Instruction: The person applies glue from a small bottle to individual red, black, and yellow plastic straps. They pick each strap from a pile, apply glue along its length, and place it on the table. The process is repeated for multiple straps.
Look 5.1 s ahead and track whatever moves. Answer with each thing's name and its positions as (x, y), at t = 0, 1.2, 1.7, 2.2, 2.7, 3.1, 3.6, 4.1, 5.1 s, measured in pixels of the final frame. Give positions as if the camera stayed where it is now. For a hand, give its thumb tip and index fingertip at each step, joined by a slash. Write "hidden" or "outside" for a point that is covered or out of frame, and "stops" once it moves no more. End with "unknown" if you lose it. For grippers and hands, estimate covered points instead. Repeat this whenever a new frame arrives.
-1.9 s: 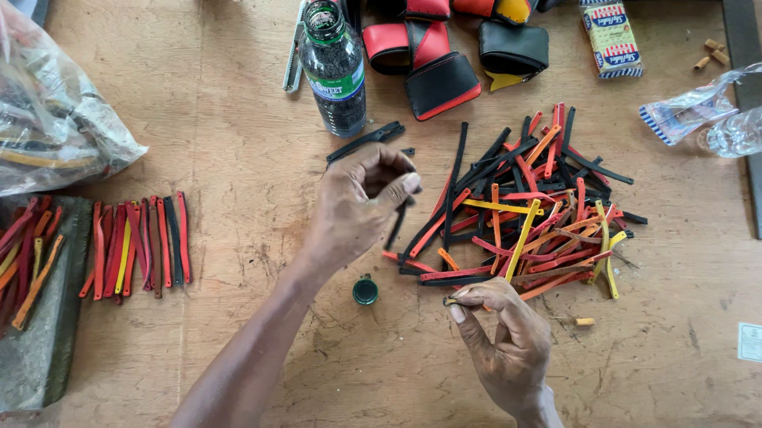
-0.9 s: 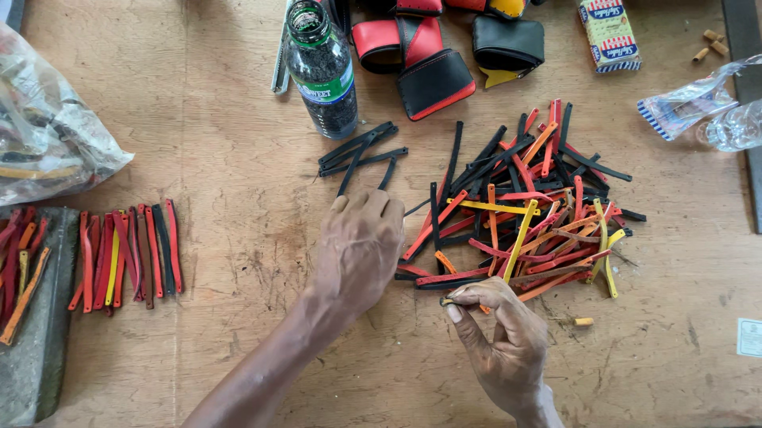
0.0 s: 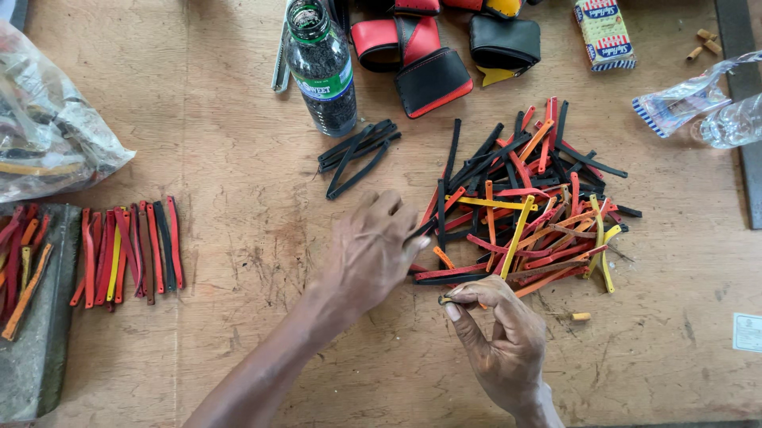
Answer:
small glue applicator pad: (446, 300) (437, 300) (438, 298) (424, 290) (416, 293) (418, 298) (426, 297) (431, 296) (370, 285)
red strap: (441, 214) (441, 214) (441, 214) (441, 214) (441, 214) (441, 214) (441, 214) (440, 214) (332, 230)
black strap: (419, 232) (370, 143) (367, 147) (367, 147) (367, 147) (367, 147) (367, 147) (367, 147) hidden
long black strap: (407, 223) (407, 223) (407, 225) (377, 259) (355, 295) (358, 279) (363, 192) (321, 184) (321, 184)
left hand: (430, 239)/(408, 225) (391, 197)/(376, 183) (393, 236)/(391, 233) (369, 287)/(362, 282) (352, 292)/(348, 281) (355, 273)/(351, 263) (391, 235)/(394, 239) (410, 240)/(412, 227) (329, 258)/(322, 246)
right hand: (450, 307)/(461, 295) (443, 307)/(450, 295) (443, 306)/(448, 294) (429, 300)/(434, 286) (423, 303)/(426, 288) (423, 307)/(427, 293) (431, 308)/(438, 296) (438, 306)/(442, 292) (380, 295)/(371, 275)

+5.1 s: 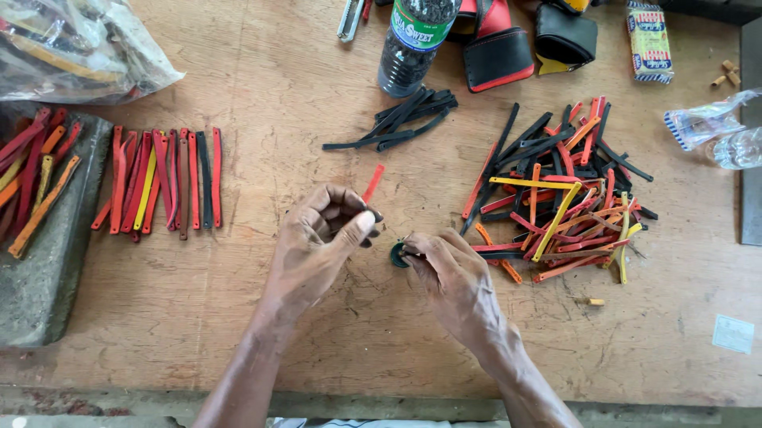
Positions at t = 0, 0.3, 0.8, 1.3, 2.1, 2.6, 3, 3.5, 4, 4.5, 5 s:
small glue applicator pad: (405, 251) (402, 251) (423, 247) (423, 247) (422, 248) (422, 247) (431, 238) (422, 239) (414, 248) (414, 241) (411, 241)
red strap: (370, 190) (363, 206) (397, 244) (406, 258) (384, 277) (383, 290) (391, 299) stops
left hand: (369, 218)/(362, 204) (359, 220)/(367, 199) (386, 260)/(390, 245) (404, 265)/(404, 255) (398, 262)/(402, 255) (396, 262)/(399, 256) (400, 264)/(402, 257) (399, 261)/(401, 253) stops
right hand: (412, 263)/(410, 241) (410, 262)/(408, 242) (428, 254)/(435, 241) (428, 254)/(433, 236) (430, 258)/(435, 242) (430, 258)/(436, 244) (437, 246)/(448, 230) (426, 247)/(441, 236) (417, 254)/(431, 240) stops

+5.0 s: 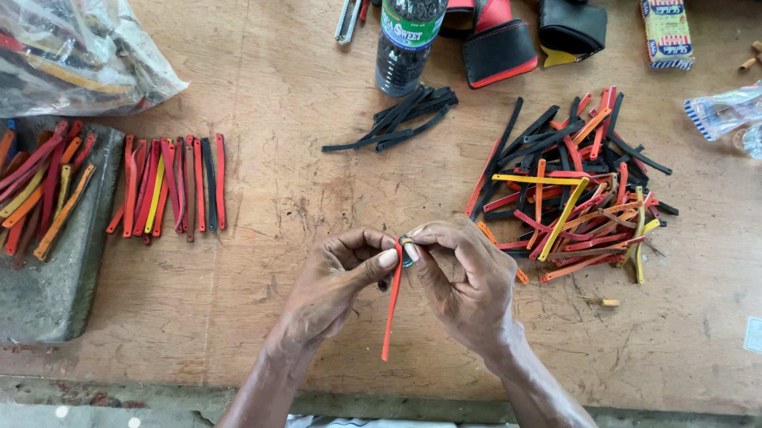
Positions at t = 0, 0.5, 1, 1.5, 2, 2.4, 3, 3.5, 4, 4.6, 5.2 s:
small glue applicator pad: (406, 240) (408, 235) (393, 279) (401, 253) (405, 252) (397, 236) (392, 240) (401, 234) (398, 237) (392, 268) (391, 270)
red strap: (392, 300) (391, 298) (380, 282) (390, 285) (388, 276) (380, 266) (384, 259) (384, 272) (386, 259) (383, 244) (383, 237)
left hand: (393, 257)/(397, 252) (391, 258)/(395, 252) (379, 244)/(385, 237) (383, 250)/(388, 242) (376, 246)/(368, 229) (372, 256)/(371, 233) (375, 257)/(372, 223) (377, 265)/(383, 224) (375, 262)/(380, 230) (375, 268)/(377, 216) (379, 275)/(374, 208)
right hand: (410, 249)/(423, 235) (414, 248)/(423, 233) (393, 289)/(402, 279) (403, 263)/(409, 251) (411, 264)/(419, 244) (405, 245)/(411, 230) (398, 248)/(406, 232) (408, 248)/(418, 230) (403, 246)/(412, 231) (397, 277)/(404, 263) (393, 280)/(404, 267)

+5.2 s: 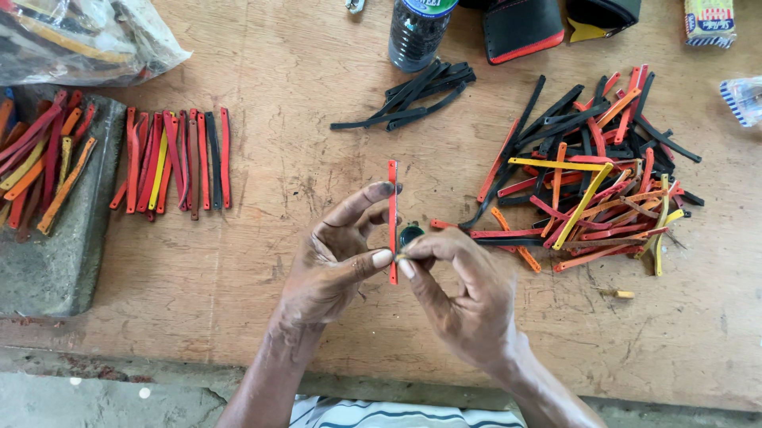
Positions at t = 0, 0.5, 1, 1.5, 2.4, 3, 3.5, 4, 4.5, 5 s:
small glue applicator pad: (400, 257) (405, 265) (399, 278) (405, 271) (398, 281) (418, 237) (403, 217) (397, 263) (413, 258) (415, 236)
red strap: (393, 222) (390, 222) (388, 217) (388, 217) (381, 208) (390, 223) (392, 226) (382, 209) (373, 207) (329, 225)
left hand: (388, 261)/(385, 191) (384, 267)/(382, 189) (382, 266)/(383, 185) (384, 269)/(381, 185) (379, 261)/(371, 177) (382, 274)/(383, 191) (384, 276)/(387, 195) (381, 261)/(375, 178) (379, 255)/(357, 176) (349, 260)/(304, 200)
right hand: (402, 267)/(414, 255) (406, 275)/(416, 260) (405, 282)/(415, 271) (407, 282)/(416, 268) (401, 288)/(409, 277) (425, 247)/(436, 233) (412, 227)/(420, 208) (402, 267)/(412, 253) (417, 266)/(427, 254) (426, 246)/(419, 234)

